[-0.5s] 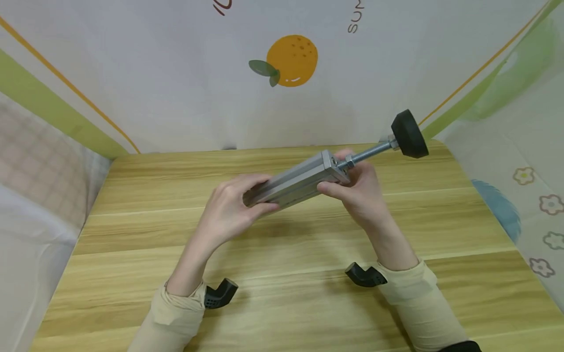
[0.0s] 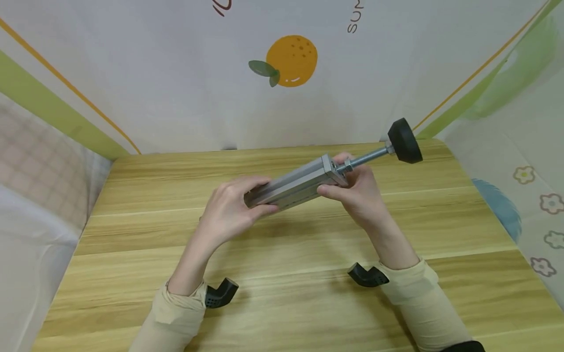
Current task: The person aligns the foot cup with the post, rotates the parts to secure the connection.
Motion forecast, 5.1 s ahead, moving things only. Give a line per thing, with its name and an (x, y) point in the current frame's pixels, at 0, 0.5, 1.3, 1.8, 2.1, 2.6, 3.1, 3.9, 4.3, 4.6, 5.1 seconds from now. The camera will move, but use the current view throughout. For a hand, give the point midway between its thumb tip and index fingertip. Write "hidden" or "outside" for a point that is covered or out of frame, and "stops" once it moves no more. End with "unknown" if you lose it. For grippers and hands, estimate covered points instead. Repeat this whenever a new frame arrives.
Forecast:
silver aluminum profile post: (285, 192) (279, 193) (275, 194) (269, 196) (268, 196) (267, 197) (265, 199) (261, 206) (259, 209) (258, 212) hidden
black foot cup with threaded rod: (399, 144) (394, 149) (390, 152) (390, 156) (389, 157) (388, 159) (393, 155) (391, 167) (386, 172) (383, 180) hidden
left hand: (271, 196) (270, 197) (270, 195) (280, 194) (285, 191) (284, 185) (286, 186) (289, 197) (289, 202) (289, 206) unknown
right hand: (318, 179) (317, 182) (317, 183) (316, 184) (314, 185) (313, 185) (314, 185) (318, 191) (317, 193) (317, 197) unknown

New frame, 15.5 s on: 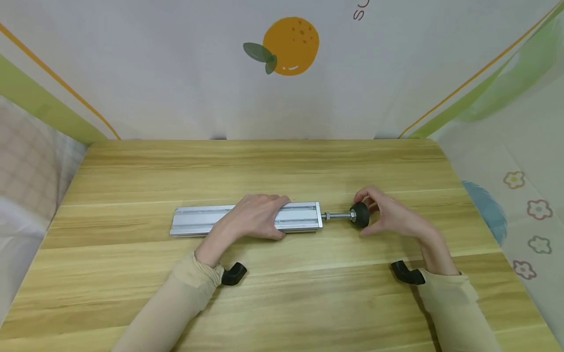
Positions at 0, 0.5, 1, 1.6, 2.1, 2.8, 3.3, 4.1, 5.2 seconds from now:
right hand: (355, 219) (354, 213) (355, 214) (356, 215) (356, 208) (354, 217) (355, 210) (354, 216) (354, 216)

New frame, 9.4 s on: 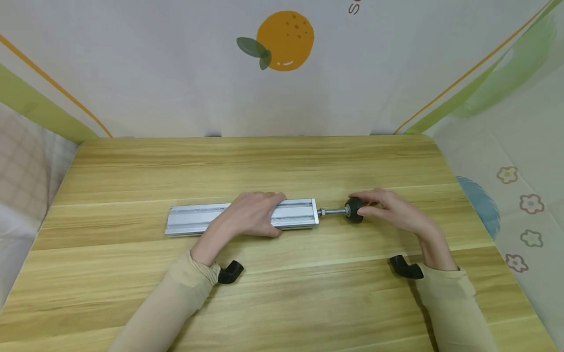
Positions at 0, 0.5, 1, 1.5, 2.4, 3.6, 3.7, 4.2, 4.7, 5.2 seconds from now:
right hand: (351, 203) (351, 213) (350, 207) (351, 204) (350, 206) (350, 210) (350, 207) (350, 204) (350, 215) (351, 203)

